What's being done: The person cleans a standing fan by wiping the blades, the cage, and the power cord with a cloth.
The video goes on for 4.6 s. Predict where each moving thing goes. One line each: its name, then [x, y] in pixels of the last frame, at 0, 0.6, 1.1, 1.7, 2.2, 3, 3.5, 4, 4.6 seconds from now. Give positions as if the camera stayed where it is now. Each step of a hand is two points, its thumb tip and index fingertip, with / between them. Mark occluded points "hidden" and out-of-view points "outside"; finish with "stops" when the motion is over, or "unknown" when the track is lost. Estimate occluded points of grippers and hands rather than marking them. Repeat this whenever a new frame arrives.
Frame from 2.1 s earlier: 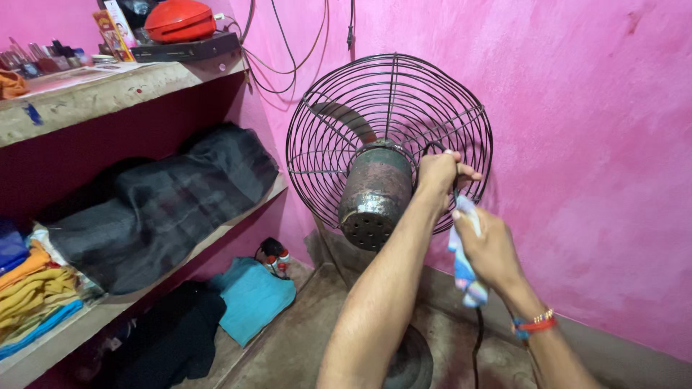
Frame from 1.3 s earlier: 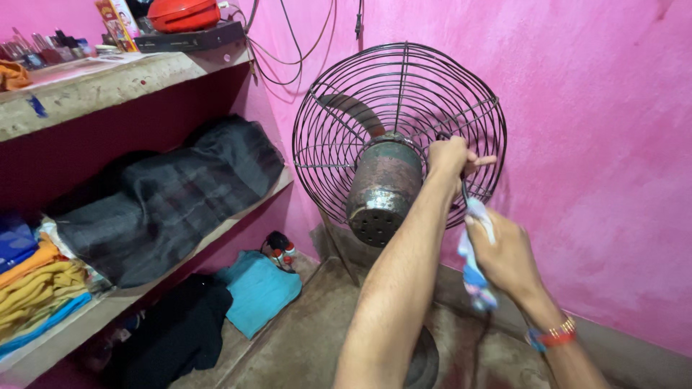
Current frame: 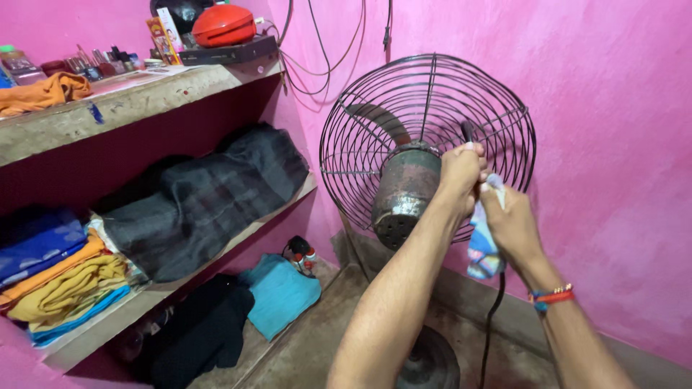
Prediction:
blue patterned cloth: [483, 231] [480, 247] [486, 269] [481, 244] [506, 303] [499, 259] [498, 246] [492, 288] [490, 243]
black power cord: [468, 134] [480, 186] [478, 195] [466, 120] [480, 208] [471, 120] [469, 122] [474, 196] [471, 116]
left hand: [479, 150]/[482, 151] [463, 137]/[472, 140] [462, 138]/[464, 135] [468, 127]/[473, 132] [457, 128]/[458, 130] [481, 141]/[495, 131] [476, 139]/[481, 139] [455, 138]/[459, 128] [472, 141]/[481, 138]
right hand: [486, 184]/[482, 203] [482, 203]/[479, 223] [484, 226]/[484, 244] [477, 197]/[474, 213] [501, 264]/[500, 281] [498, 218]/[491, 229] [497, 196]/[492, 219] [486, 242]/[479, 252] [489, 197]/[482, 210]

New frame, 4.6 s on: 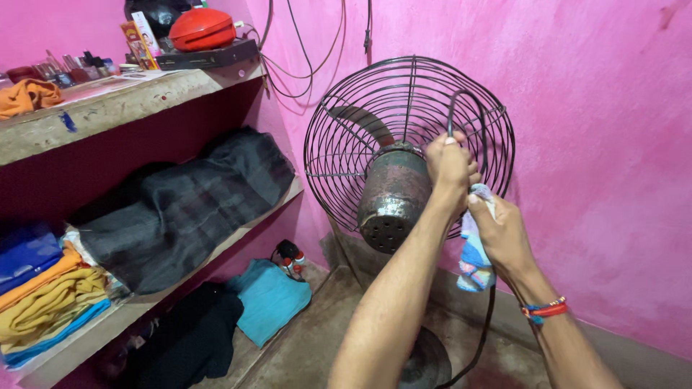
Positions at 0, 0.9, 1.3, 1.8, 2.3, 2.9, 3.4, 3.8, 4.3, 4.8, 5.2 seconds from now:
blue patterned cloth: [472, 242] [475, 244] [472, 307] [478, 245] [480, 278] [466, 295] [475, 244] [480, 293] [494, 272] [489, 299] [483, 251]
black power cord: [451, 117] [449, 122] [453, 209] [438, 119] [416, 125] [413, 120] [433, 119] [422, 119] [430, 142] [430, 131] [430, 132]
left hand: [453, 141]/[462, 138] [454, 147]/[458, 142] [432, 150]/[438, 138] [458, 145]/[466, 139] [420, 145]/[437, 143] [429, 146]/[433, 136] [445, 142]/[454, 143] [439, 144]/[442, 134] [450, 163]/[461, 156] [455, 152]/[454, 152] [454, 156]/[454, 155]
right hand: [471, 197]/[464, 209] [474, 202]/[469, 214] [468, 266]/[462, 271] [481, 200]/[479, 216] [480, 234]/[475, 247] [462, 254]/[461, 273] [472, 197]/[466, 216] [478, 252]/[474, 270] [496, 226]/[491, 245] [490, 255]/[486, 274] [476, 204]/[471, 225]

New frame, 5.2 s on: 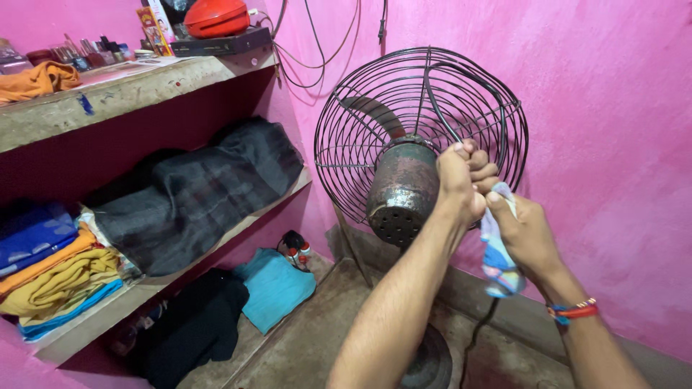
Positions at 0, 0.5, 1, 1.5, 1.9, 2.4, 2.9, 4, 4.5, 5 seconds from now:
blue patterned cloth: [495, 244] [494, 311] [488, 250] [491, 335] [493, 260] [497, 323] [507, 278] [493, 297] [494, 296] [461, 263]
black power cord: [446, 123] [434, 114] [452, 119] [433, 115] [451, 119] [444, 106] [493, 141] [477, 130] outside [476, 84]
left hand: [469, 148]/[469, 147] [452, 133]/[452, 132] [473, 147]/[474, 145] [446, 136]/[450, 135] [473, 146]/[475, 145] [463, 132]/[466, 127] [508, 181]/[523, 175] [484, 162]/[492, 170] [562, 302]/[573, 307] [445, 164]/[468, 172]
right hand: [490, 197]/[484, 218] [495, 266]/[490, 281] [491, 203]/[486, 221] [487, 289]/[484, 306] [494, 212]/[487, 229] [493, 284]/[486, 291] [508, 233]/[507, 251] [495, 261]/[490, 275] [578, 314]/[581, 313] [461, 230]/[456, 231]

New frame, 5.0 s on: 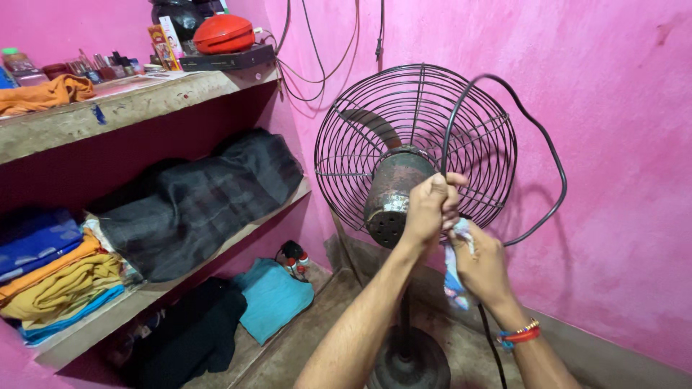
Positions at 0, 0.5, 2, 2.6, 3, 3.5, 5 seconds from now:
blue patterned cloth: [453, 266] [455, 295] [472, 272] [476, 244] [474, 264] [470, 249] [461, 261]
black power cord: [463, 97] [462, 83] [485, 89] [522, 111] [535, 121] [530, 107] [479, 125]
left hand: [436, 171]/[457, 179] [429, 141]/[446, 142] [458, 133]/[467, 133] [481, 163]/[501, 165] [477, 158]/[489, 169] [457, 151]/[472, 164] [428, 168]/[433, 171]
right hand: [453, 234]/[448, 236] [452, 251]/[451, 266] [474, 239]/[468, 243] [481, 207]/[479, 218] [477, 231]/[474, 236] [468, 207]/[462, 224] [473, 219]/[459, 236]

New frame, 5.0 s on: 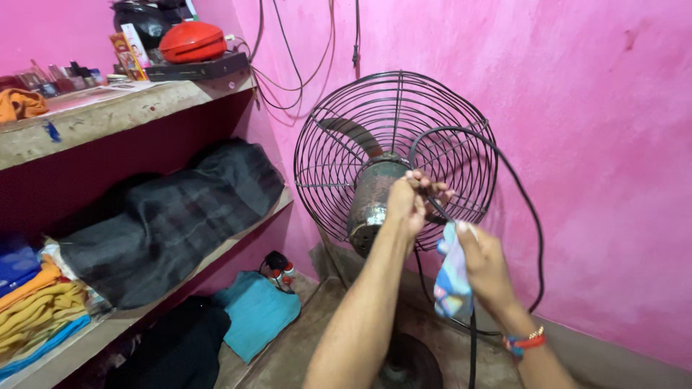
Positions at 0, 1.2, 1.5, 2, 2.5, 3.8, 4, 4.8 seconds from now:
blue patterned cloth: [452, 271] [461, 260] [446, 278] [446, 254] [447, 259] [456, 227] [455, 236] [455, 219]
black power cord: [465, 131] [529, 125] [514, 124] [513, 125] [525, 132] [542, 95] [524, 107] [529, 87]
left hand: [415, 174]/[420, 178] [463, 167]/[470, 165] [450, 172]/[453, 169] [447, 160]/[454, 160] [461, 159]/[477, 163] [465, 151]/[474, 158] [465, 150]/[471, 154] [461, 130]/[470, 138]
right hand: [463, 227]/[449, 245] [476, 221]/[464, 231] [457, 232]/[446, 246] [457, 216]/[448, 230] [454, 220]/[451, 230] [467, 181]/[457, 196] [465, 194]/[457, 206] [465, 176]/[458, 193]

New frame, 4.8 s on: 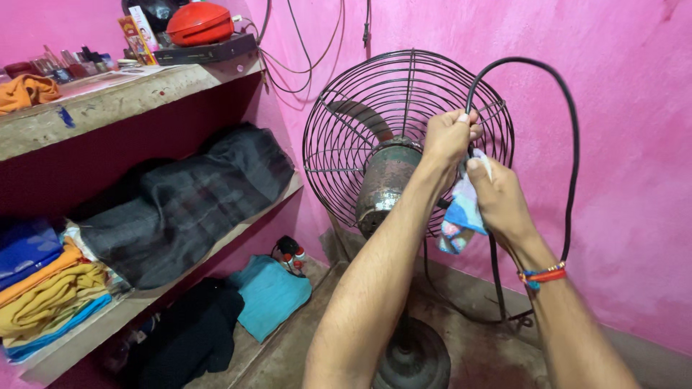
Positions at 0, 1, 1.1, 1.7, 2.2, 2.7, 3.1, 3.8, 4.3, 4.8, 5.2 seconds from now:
blue patterned cloth: [463, 207] [481, 225] [476, 246] [481, 224] [470, 248] [468, 262] [475, 237] [479, 239] [469, 258] [480, 228] [474, 255]
black power cord: [543, 66] [535, 120] [525, 124] [523, 126] [508, 135] [504, 145] [523, 177] [519, 151] [523, 150] [524, 136] [523, 150]
left hand: [469, 114]/[478, 122] [490, 138]/[502, 140] [479, 136]/[491, 136] [487, 134]/[497, 147] [472, 134]/[484, 144] [470, 128]/[480, 141] [485, 135]/[500, 144] [481, 143]/[495, 148] [484, 144]/[495, 149] [488, 154]/[498, 163] [489, 145]/[500, 151]
right hand: [473, 162]/[466, 180] [495, 184]/[488, 203] [487, 206]/[479, 222] [494, 178]/[477, 184] [480, 203]/[470, 219] [480, 224]/[469, 235] [489, 195]/[479, 210] [492, 194]/[487, 213] [479, 225]/[472, 238] [491, 182]/[484, 204] [490, 214]/[479, 225]

